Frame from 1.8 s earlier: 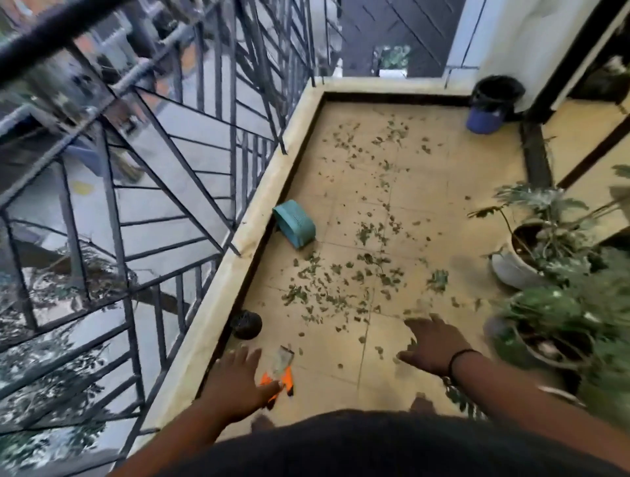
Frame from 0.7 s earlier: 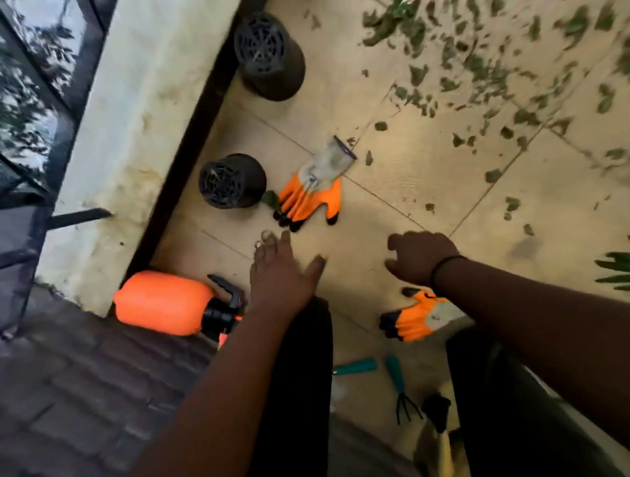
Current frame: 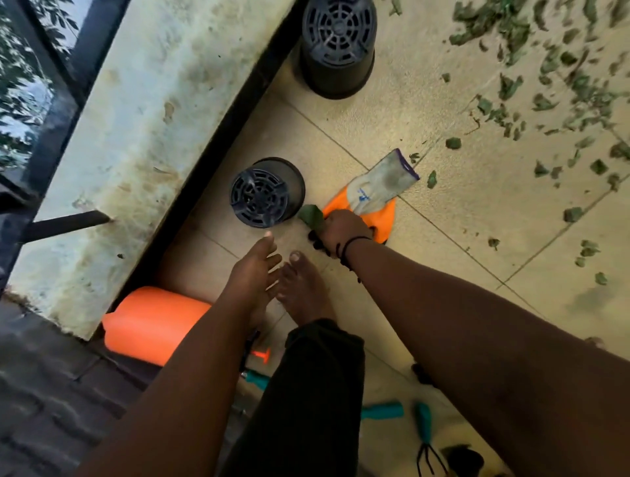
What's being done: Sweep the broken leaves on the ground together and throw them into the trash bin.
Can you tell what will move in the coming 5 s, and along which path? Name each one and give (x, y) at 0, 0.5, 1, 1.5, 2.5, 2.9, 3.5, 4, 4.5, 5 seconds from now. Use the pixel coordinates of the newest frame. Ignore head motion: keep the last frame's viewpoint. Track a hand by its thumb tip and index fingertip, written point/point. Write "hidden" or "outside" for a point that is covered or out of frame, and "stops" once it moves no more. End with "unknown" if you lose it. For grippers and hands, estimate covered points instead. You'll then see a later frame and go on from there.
single green leaf: (311, 215) (397, 280) (449, 271) (465, 257) hidden hidden hidden (505, 156) (497, 157) (566, 154)
bunch of broken green leaves: (546, 74) (546, 74) (546, 74) (546, 74) (562, 92) (571, 98) (571, 98) outside (599, 108) outside
left hand: (272, 237)/(281, 247) (380, 250)/(394, 242) (434, 233)/(437, 238) (452, 218)/(454, 225) (377, 197)/(353, 166) (350, 213)/(337, 201) (386, 190)/(390, 203) (470, 127)/(479, 131) (459, 127)/(472, 134) (521, 117)/(528, 130)
right hand: (311, 222)/(323, 237) (393, 286)/(391, 307) (509, 221)/(511, 229) (450, 294)/(460, 307) (548, 128)/(593, 103) (393, 220)/(400, 167) (428, 207)/(438, 159) (542, 124)/(597, 82) (491, 182)/(492, 143) (508, 221)/(497, 181)

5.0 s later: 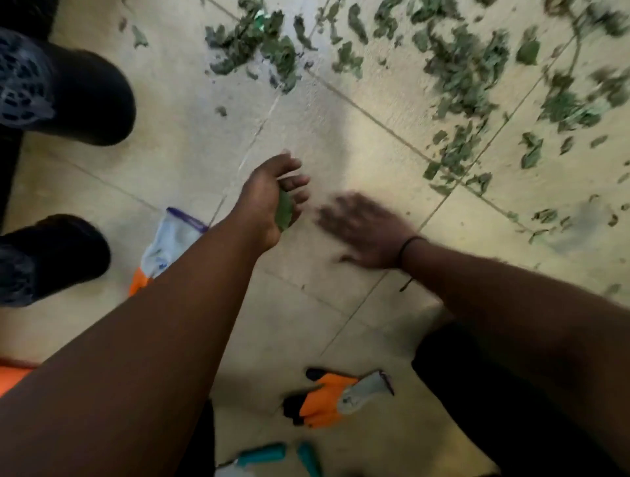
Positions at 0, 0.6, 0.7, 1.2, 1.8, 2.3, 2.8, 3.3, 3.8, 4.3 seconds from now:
single green leaf: (283, 209) (524, 222) (413, 147) outside outside outside hidden outside (194, 45) (299, 146)
bunch of broken green leaves: (461, 79) (461, 79) (461, 79) (461, 79) outside outside outside outside outside outside
left hand: (288, 154)/(301, 167) outside/(550, 140) outside/(468, 89) outside outside unknown
right hand: (338, 254)/(328, 209) outside/(623, 253) outside/(629, 266) (262, 138)/(274, 97) (251, 24)/outside outside outside (228, 119)/(232, 68) (429, 49)/(486, 6) (472, 128)/(495, 85)

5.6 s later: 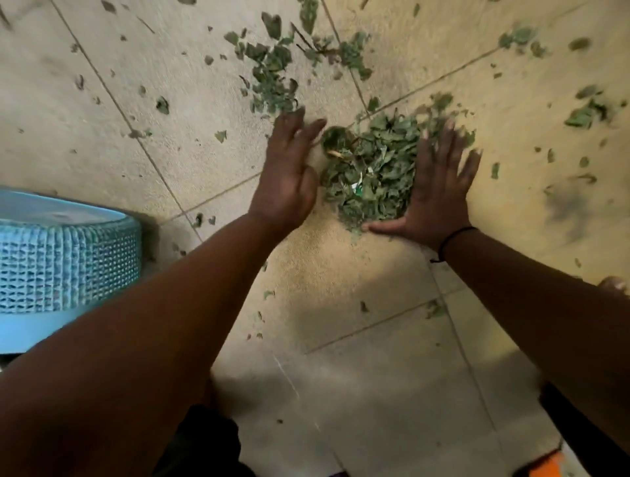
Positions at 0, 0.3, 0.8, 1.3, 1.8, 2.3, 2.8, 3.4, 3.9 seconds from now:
bunch of broken green leaves: (374, 169) (374, 143) (380, 149) (389, 254) hidden hidden hidden hidden hidden
left hand: (306, 164)/(316, 126) (367, 141)/(347, 104) (341, 112)/(362, 107) (355, 173)/(386, 174) unknown
right hand: (363, 222)/(419, 138) (342, 199)/(368, 108) (339, 159)/(336, 129) (341, 238)/(329, 197) unknown

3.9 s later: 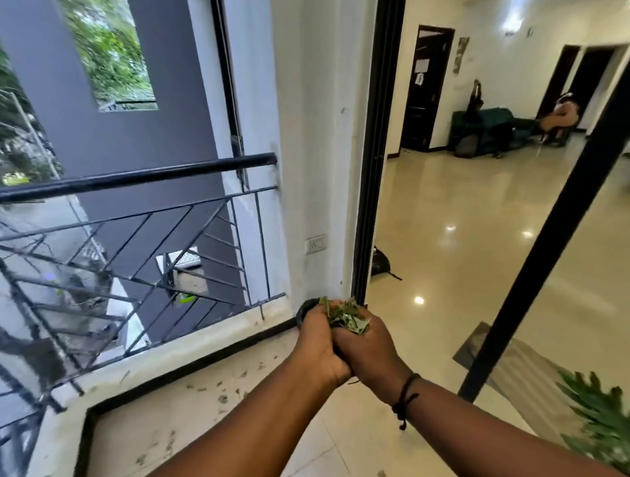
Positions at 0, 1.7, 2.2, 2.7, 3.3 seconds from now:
bunch of broken green leaves: (345, 316) (328, 223) (324, 276) (321, 313) (321, 313)
left hand: (342, 300)/(356, 305) (324, 224)/(332, 227) unknown
right hand: (333, 334)/(322, 319) (321, 221)/(319, 218) unknown

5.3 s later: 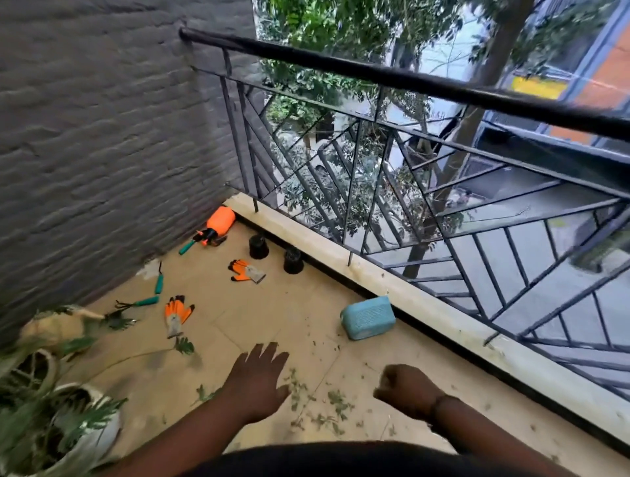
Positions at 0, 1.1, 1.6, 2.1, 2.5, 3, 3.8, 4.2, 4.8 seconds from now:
left hand: (290, 383)/(286, 344) (246, 228)/(246, 214) (269, 199)/(270, 189) (297, 181)/(313, 175) (300, 199)/(319, 200) (263, 211)/(285, 211) (255, 196)/(273, 199) (270, 206)/(286, 208) (291, 253)/(304, 247)
right hand: (370, 394)/(387, 393) (304, 224)/(300, 229) (316, 191)/(313, 195) (338, 205)/(338, 207) (306, 243)/(309, 244) (252, 256)/(255, 256) (231, 243)/(233, 236) (226, 248)/(228, 251) (189, 347)/(191, 344)

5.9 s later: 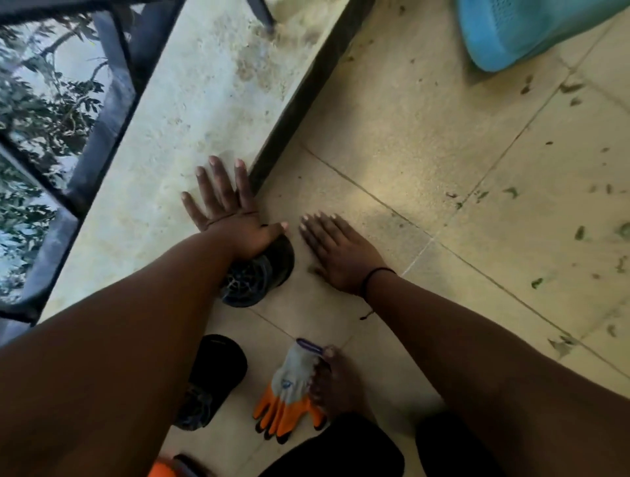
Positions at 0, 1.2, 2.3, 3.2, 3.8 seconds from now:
left hand: (287, 221)/(232, 158) (537, 345)/(514, 268) (573, 257)/(611, 183) outside outside
right hand: (313, 264)/(312, 226) outside (585, 408)/(573, 456) (557, 303)/(613, 304) outside

